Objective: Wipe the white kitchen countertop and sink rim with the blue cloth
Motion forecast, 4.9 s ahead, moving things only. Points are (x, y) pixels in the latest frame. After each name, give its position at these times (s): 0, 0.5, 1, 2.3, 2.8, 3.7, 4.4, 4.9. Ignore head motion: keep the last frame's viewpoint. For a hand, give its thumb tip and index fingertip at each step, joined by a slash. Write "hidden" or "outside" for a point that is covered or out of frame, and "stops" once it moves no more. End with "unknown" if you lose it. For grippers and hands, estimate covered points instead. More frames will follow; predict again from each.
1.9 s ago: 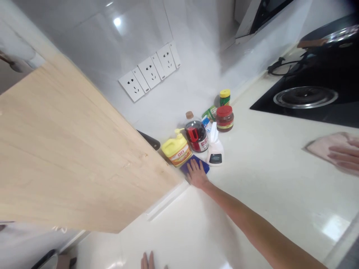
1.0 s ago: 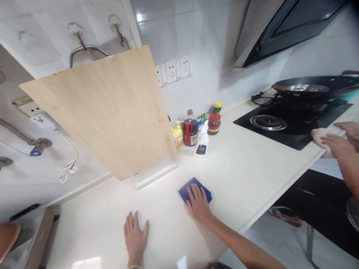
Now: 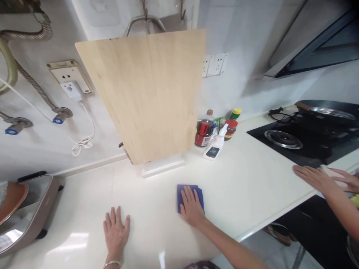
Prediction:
blue cloth: (190, 200) (184, 176) (168, 184) (134, 178) (144, 203) (227, 204) (186, 246) (143, 264)
left hand: (127, 216)/(118, 208) (127, 217)/(118, 209) (127, 218)/(119, 210) (127, 220)/(119, 210) (123, 220)/(119, 209) (125, 217)/(120, 207) (126, 217)/(121, 207) (107, 233)/(112, 220)
right hand: (180, 205)/(181, 190) (181, 182)/(176, 173) (163, 191)/(161, 180) (128, 185)/(127, 175) (140, 216)/(135, 201) (222, 211)/(220, 196) (178, 261)/(175, 234) outside/(129, 266)

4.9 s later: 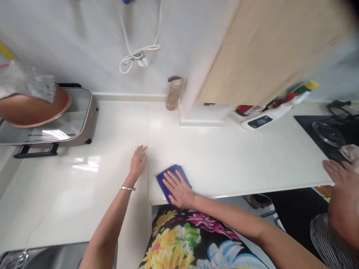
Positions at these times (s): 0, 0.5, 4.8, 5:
blue cloth: (173, 182) (147, 185) (205, 137) (189, 137)
left hand: (144, 155)/(147, 148) (121, 167)/(120, 157) (142, 146)/(132, 142) (141, 147)/(131, 143)
right hand: (170, 197)/(162, 180) (141, 200)/(134, 184) (195, 138)/(199, 129) (180, 141)/(182, 130)

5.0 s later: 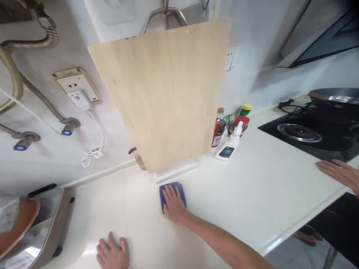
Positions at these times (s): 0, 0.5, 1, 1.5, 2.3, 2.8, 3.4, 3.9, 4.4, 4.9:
blue cloth: (172, 197) (159, 206) (192, 182) (211, 182) (204, 244) (249, 229) (259, 197) (201, 202) (191, 226) (193, 233)
right hand: (163, 207)/(163, 191) (154, 218)/(149, 203) (189, 189)/(183, 178) (203, 186)/(203, 175) (201, 267)/(191, 236) (243, 241)/(235, 218) (245, 195)/(250, 185) (190, 208)/(192, 192) (193, 248)/(184, 228) (230, 250)/(220, 239)

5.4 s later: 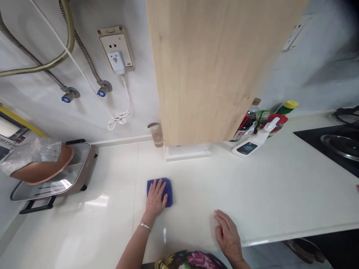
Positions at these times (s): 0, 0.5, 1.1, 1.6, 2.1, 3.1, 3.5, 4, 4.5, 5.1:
blue cloth: (160, 193) (150, 167) (145, 152) (143, 150) (143, 172) (168, 210) (154, 207) (106, 204) (100, 193) (108, 164)
left hand: (165, 195)/(165, 183) (156, 168)/(154, 159) (150, 153)/(150, 146) (148, 151)/(148, 145) (148, 174)/(150, 166) (177, 216)/(181, 202) (163, 209)/(167, 196) (119, 198)/(117, 187) (112, 185)/(107, 177) (118, 158)/(112, 154)

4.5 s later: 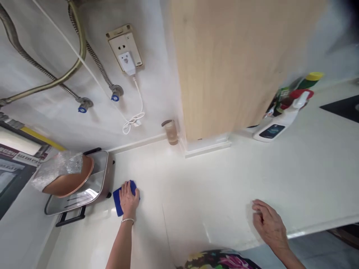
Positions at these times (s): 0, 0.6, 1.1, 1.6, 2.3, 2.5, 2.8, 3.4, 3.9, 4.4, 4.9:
blue cloth: (126, 198) (126, 169) (149, 155) (177, 168) (197, 216) (188, 230) (158, 254) (102, 242) (70, 258) outside outside
left hand: (135, 189)/(129, 182) (136, 161)/(128, 158) (158, 151)/(152, 145) (189, 168)/(185, 156) (211, 222)/(210, 203) (201, 237)/(200, 216) (170, 253)/(167, 231) (114, 226)/(106, 219) (84, 237)/(74, 234) outside outside

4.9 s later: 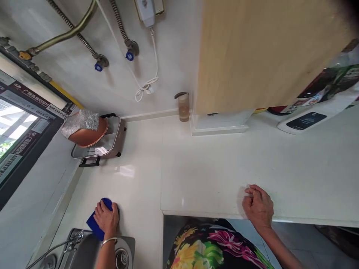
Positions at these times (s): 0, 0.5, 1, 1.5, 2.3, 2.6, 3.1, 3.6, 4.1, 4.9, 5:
blue cloth: (102, 219) (143, 215) (185, 191) (229, 170) (203, 154) (180, 156) (183, 187) (230, 189) (257, 170) (234, 141) (226, 141)
left hand: (112, 203)/(101, 202) (153, 203)/(142, 195) (196, 189)/(188, 175) (243, 179)/(247, 164) (215, 156)/(216, 145) (192, 154)/(189, 145) (195, 190)/(196, 176) (245, 211)/(256, 193) (270, 189)/(285, 178) (248, 146)/(250, 135) (241, 144)/(240, 133)
right hand: (249, 198)/(247, 192) (251, 199)/(245, 190) (254, 199)/(247, 191) (256, 199)/(248, 189) (259, 199)/(250, 191) (259, 199)/(250, 192) (259, 199)/(251, 191) (278, 197)/(272, 188) (319, 193)/(320, 186) (323, 195)/(321, 187) (323, 195)/(321, 188)

